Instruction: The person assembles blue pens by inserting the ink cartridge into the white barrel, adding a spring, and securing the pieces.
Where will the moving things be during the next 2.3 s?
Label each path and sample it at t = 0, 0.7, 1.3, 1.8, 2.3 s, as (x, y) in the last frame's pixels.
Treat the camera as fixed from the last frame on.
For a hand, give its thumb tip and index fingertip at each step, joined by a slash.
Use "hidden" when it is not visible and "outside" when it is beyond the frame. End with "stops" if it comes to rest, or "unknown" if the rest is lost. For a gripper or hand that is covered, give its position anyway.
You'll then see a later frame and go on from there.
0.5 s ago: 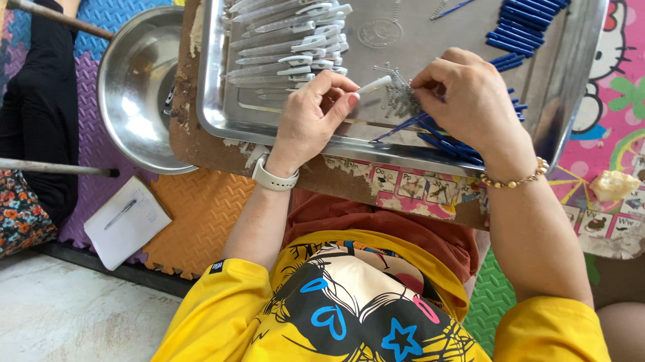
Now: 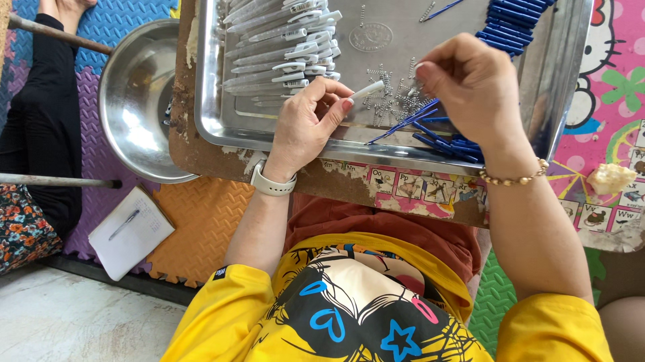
small metal spring: (414, 88) (401, 81) (392, 91) hidden hidden
blue ink cartridge: hidden hidden (406, 123) (410, 122) (419, 111)
right hand: (419, 67)/(425, 70) (406, 85)/(411, 76) (397, 88)/(405, 84) (399, 134)/(398, 124) (391, 110)/(396, 111)

